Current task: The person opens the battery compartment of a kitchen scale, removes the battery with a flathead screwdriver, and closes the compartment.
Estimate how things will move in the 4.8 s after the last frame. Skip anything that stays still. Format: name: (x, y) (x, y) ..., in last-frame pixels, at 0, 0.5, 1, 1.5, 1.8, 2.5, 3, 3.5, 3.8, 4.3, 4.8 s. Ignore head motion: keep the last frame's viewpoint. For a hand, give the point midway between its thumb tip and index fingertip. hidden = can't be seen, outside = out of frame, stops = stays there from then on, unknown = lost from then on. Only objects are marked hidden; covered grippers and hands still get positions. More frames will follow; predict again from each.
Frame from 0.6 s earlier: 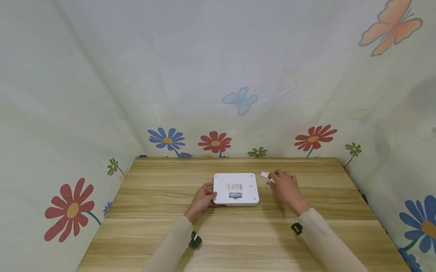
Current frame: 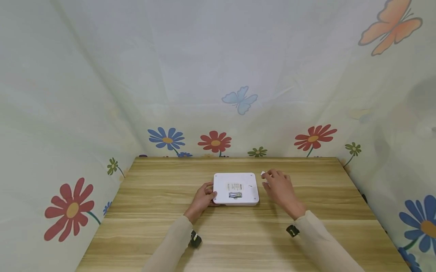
right hand: (257, 180) (249, 182) (242, 186) (236, 189) (234, 191) (234, 193) stops

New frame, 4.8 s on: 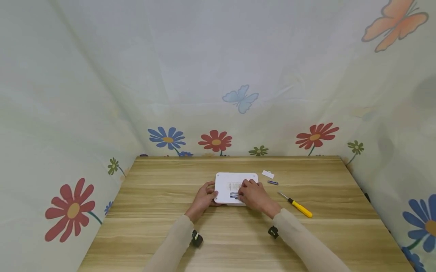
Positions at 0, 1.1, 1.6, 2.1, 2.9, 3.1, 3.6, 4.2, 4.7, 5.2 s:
small blue battery: (235, 193) (238, 193) (244, 189) (251, 185) (263, 180) (266, 179) (274, 178) (278, 182) (277, 185) (277, 186)
right hand: (234, 195) (238, 192) (244, 188) (250, 184) (261, 179) (264, 179) (272, 179) (276, 182) (276, 185) (275, 186)

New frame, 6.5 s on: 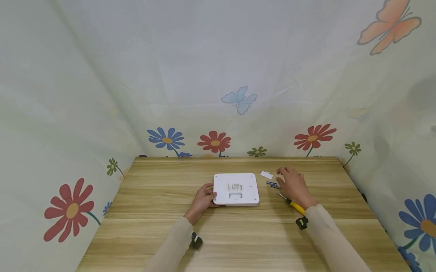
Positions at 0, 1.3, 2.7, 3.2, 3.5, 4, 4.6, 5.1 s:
right hand: (271, 175) (269, 167) (263, 171) (262, 171) (264, 170) stops

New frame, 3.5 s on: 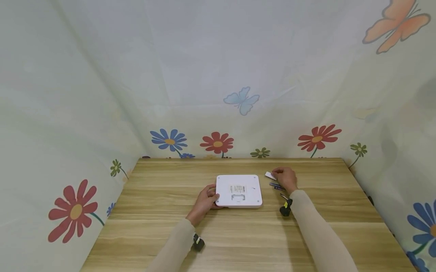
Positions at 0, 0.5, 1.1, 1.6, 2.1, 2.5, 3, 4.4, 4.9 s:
white battery cover: (270, 175) (269, 173) (272, 171) (270, 172) (270, 169) (269, 168) (266, 169) (251, 183) (245, 191)
right hand: (267, 171) (266, 168) (267, 167) (266, 169) (266, 168) (265, 167) (263, 168) (249, 183) (242, 190)

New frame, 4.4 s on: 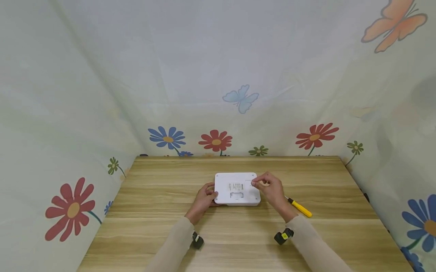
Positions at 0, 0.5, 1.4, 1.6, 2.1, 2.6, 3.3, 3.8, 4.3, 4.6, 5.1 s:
white battery cover: (250, 181) (244, 189) (236, 192) (236, 192) (236, 192) stops
right hand: (247, 181) (241, 188) (233, 191) (232, 191) (232, 192) (233, 193) (232, 193) (232, 196) (232, 197) (233, 196) (238, 193)

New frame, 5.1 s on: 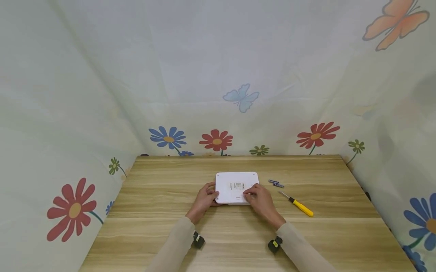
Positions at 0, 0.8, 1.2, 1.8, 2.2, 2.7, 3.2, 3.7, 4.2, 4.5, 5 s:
right hand: (239, 193) (252, 183) (252, 185) (252, 183) (254, 182) (256, 183) (254, 183) (255, 185) (255, 187) stops

